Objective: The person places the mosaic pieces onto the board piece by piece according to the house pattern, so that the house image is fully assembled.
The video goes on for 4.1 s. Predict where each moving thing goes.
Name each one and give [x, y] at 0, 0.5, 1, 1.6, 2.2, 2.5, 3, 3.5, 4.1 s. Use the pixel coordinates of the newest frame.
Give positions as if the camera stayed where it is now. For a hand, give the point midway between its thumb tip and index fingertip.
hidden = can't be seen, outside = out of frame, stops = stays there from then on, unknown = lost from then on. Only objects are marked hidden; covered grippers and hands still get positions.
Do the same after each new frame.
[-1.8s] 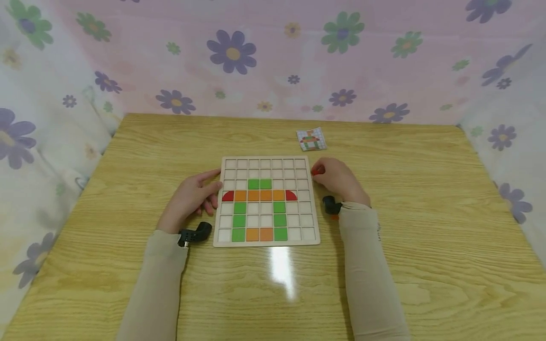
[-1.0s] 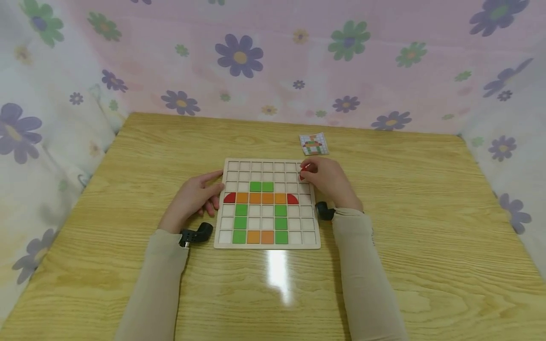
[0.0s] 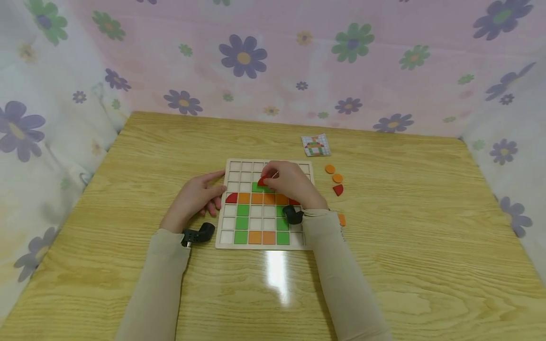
red quarter-circle tile: [263, 181] [251, 183] [244, 187] stops
right hand: [267, 181] [256, 180] [250, 184] [250, 185] [247, 183] [248, 184] [265, 182] [288, 184] [319, 186]

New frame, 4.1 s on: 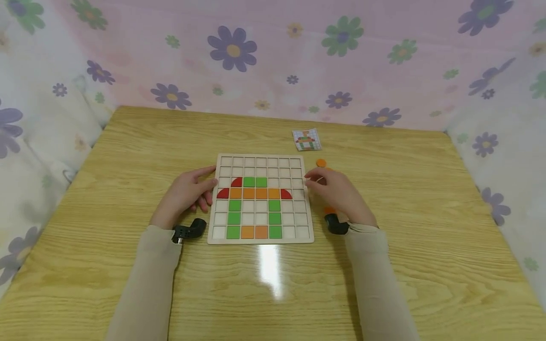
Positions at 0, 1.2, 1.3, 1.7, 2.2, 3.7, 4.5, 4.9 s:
red quarter-circle tile: hidden [329, 182] [329, 181] [333, 182] [330, 180] [292, 180] [276, 181] [274, 182]
right hand: [310, 181] [334, 184] [334, 184] [337, 184] [333, 184] [295, 180] [280, 179] [276, 180]

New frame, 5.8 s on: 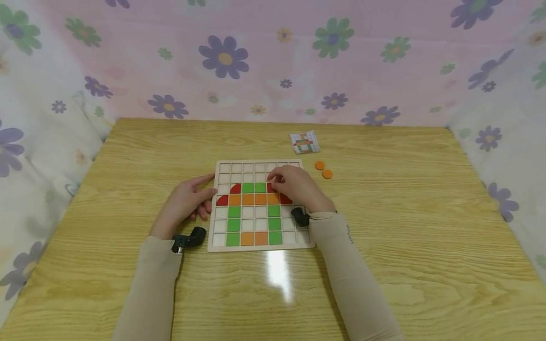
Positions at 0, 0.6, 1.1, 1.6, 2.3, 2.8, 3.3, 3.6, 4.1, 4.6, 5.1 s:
orange square tile: [328, 215] [328, 215] [328, 215] [328, 215] [329, 215] [329, 211] [326, 204] [316, 201] [302, 193] [286, 186] [275, 186]
right hand: [275, 184] [284, 177] [307, 188] [326, 202] [333, 216] [333, 216] [327, 204] [320, 200] [305, 193] [289, 185] [279, 184]

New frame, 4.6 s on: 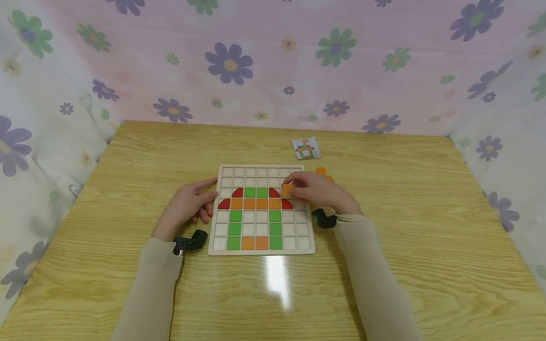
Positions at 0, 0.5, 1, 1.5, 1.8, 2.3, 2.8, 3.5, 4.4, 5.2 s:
orange square tile: [288, 190] [277, 190] [272, 181] [263, 177] [261, 181] stops
right hand: [291, 190] [281, 188] [275, 179] [267, 176] [266, 179] [267, 180] [266, 178] [288, 170] [330, 174] [332, 180]

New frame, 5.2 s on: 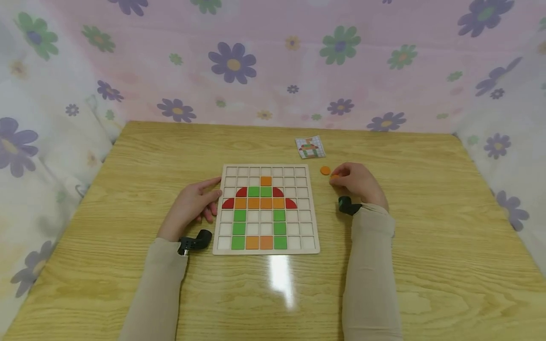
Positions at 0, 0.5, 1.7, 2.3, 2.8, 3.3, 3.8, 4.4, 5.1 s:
orange round tile: [334, 177] [325, 170] [285, 170] [272, 169] [269, 170] stops
right hand: [337, 179] [324, 172] [288, 171] [274, 170] [272, 170] [270, 170] [269, 169] [274, 167] [305, 157]

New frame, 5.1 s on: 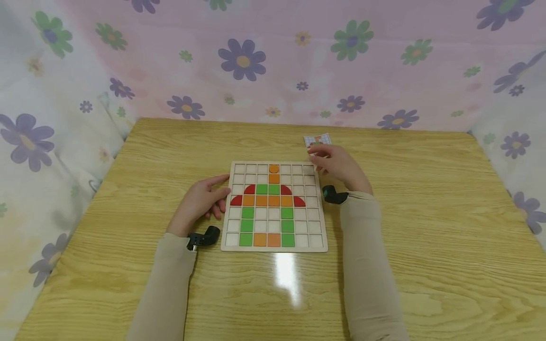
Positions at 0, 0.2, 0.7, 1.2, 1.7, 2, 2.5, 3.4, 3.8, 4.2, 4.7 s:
orange round tile: [334, 168] [334, 168] [334, 168] [336, 167] [333, 161] [331, 161] [324, 160] [305, 162] [301, 163] [293, 166] [289, 167]
right hand: [314, 155] [323, 157] [336, 162] [339, 168] [334, 162] [330, 161] [324, 162] [306, 164] [302, 165] [294, 167] [292, 169]

